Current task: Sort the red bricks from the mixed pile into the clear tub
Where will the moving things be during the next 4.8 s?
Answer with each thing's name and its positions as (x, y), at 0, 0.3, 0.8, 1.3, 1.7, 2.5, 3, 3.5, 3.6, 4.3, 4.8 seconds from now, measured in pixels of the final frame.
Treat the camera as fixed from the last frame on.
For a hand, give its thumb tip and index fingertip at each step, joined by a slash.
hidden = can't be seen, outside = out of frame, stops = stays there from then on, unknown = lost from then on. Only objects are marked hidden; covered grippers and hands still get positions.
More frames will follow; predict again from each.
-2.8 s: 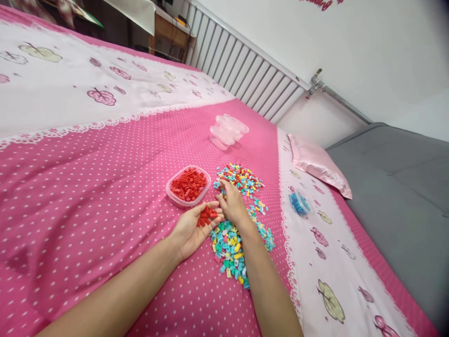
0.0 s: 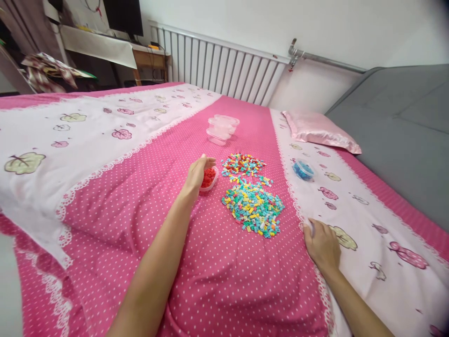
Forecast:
left hand: (205, 153)/(216, 161) (199, 151)/(212, 151) (201, 160)/(202, 151) (217, 188)/(210, 176) (213, 175)/(208, 166) (199, 168)/(192, 155) (216, 175)/(209, 161) (219, 175)/(211, 167) (219, 174)/(210, 163) (178, 174)/(168, 167) (178, 170)/(165, 162)
right hand: (306, 226)/(309, 219) (305, 225)/(309, 219) (305, 225)/(309, 220) (305, 225)/(309, 219) (305, 225)/(308, 219) (305, 224)/(308, 219) (305, 224)/(308, 218) (305, 223)/(308, 218) (306, 223)/(308, 218) (273, 173)/(267, 169) (264, 174)/(256, 168)

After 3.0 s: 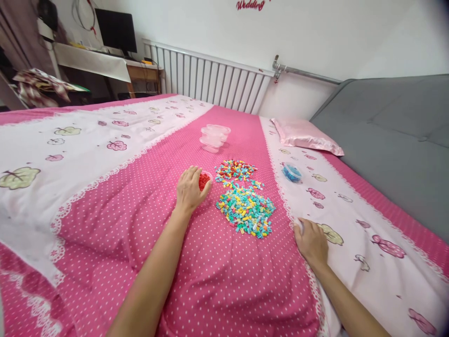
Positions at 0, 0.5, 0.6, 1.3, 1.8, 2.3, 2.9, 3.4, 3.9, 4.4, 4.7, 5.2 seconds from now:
left hand: (210, 182)/(203, 169) (213, 182)/(205, 174) (212, 180)/(205, 171) (174, 182)/(164, 176) (174, 179)/(161, 171) stops
right hand: (296, 225)/(298, 219) (296, 224)/(299, 219) (296, 224)/(299, 218) (264, 178)/(258, 174) (256, 179)/(249, 173) (254, 183)/(248, 184) (253, 177)/(246, 173) (255, 178)/(245, 173) (255, 179)/(248, 178) (252, 178)/(244, 174) (252, 181)/(242, 177) (253, 179)/(246, 179)

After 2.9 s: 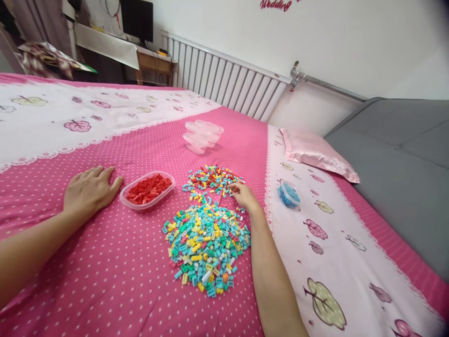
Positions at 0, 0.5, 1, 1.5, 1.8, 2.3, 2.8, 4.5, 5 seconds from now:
right hand: (235, 194)/(228, 187) (237, 195)/(227, 187) (237, 196)/(228, 194) (233, 196)/(225, 187) (232, 199)/(222, 192) (231, 197)/(223, 196) (234, 192)/(229, 190) (242, 180)/(237, 184) (234, 187)/(234, 186)

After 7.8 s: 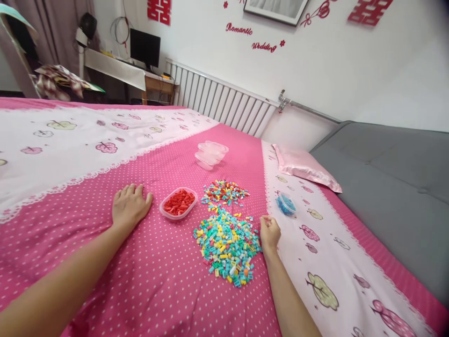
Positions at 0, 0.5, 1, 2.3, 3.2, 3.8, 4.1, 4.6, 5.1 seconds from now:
small bunch of red bricks: hidden hidden hidden hidden hidden (256, 191) (229, 198) (222, 200) (221, 200)
left hand: (151, 194)/(142, 187) (149, 201)/(140, 189) (147, 204)/(139, 190) (146, 207)/(138, 193) (142, 292)/(138, 262) (233, 185)/(241, 184) (226, 189)/(231, 185) (219, 192)/(223, 188) (217, 192)/(222, 188)
right hand: (263, 218)/(263, 219) outside outside outside/(312, 336) (311, 332)/outside (260, 182)/(256, 186) (246, 174)/(232, 179) (250, 197)/(243, 187) (247, 192)/(243, 185)

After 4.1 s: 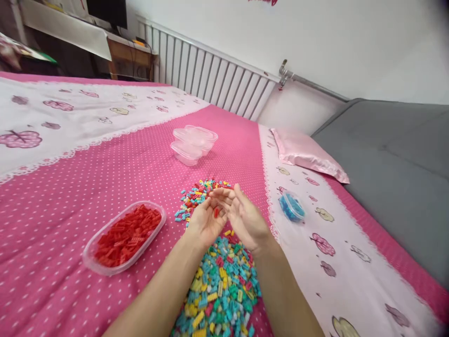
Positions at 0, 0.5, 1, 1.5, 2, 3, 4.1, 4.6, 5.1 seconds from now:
small bunch of red bricks: (216, 213) (206, 215) (205, 215) (206, 216) (206, 216) (209, 215) stops
left hand: (211, 198)/(218, 193) (201, 203)/(208, 196) (199, 202)/(207, 196) (200, 202)/(208, 197) (201, 202)/(209, 197) (210, 202)/(212, 202) (205, 197)/(215, 190) (206, 198)/(217, 191) (203, 200)/(212, 194)
right hand: (240, 181)/(217, 188) (246, 202)/(237, 189) (243, 196)/(236, 186) (237, 199)/(231, 189) (233, 196)/(227, 190) (248, 203)/(246, 200) (245, 205)/(245, 203) (241, 192)/(240, 188) (240, 199)/(235, 194)

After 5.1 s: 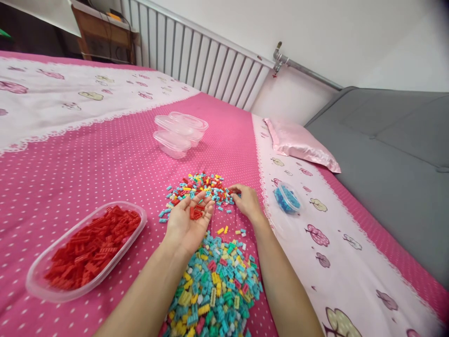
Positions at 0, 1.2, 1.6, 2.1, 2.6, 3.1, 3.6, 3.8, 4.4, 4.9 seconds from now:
left hand: (191, 199)/(201, 192) (192, 200)/(200, 196) (193, 201)/(201, 197) (193, 201)/(204, 194) (193, 202)/(198, 197) (193, 202)/(199, 198) (192, 203)/(198, 199) (192, 202)/(199, 199) (195, 201)/(203, 194) (194, 201)/(198, 200)
right hand: (233, 194)/(228, 190) (230, 201)/(227, 195) (231, 198)/(228, 196) (226, 191)/(223, 187) (220, 202)/(216, 194) (226, 196)/(220, 191) (228, 192)/(223, 188) (229, 191)/(224, 187) (225, 193)/(218, 185) (226, 193)/(219, 182)

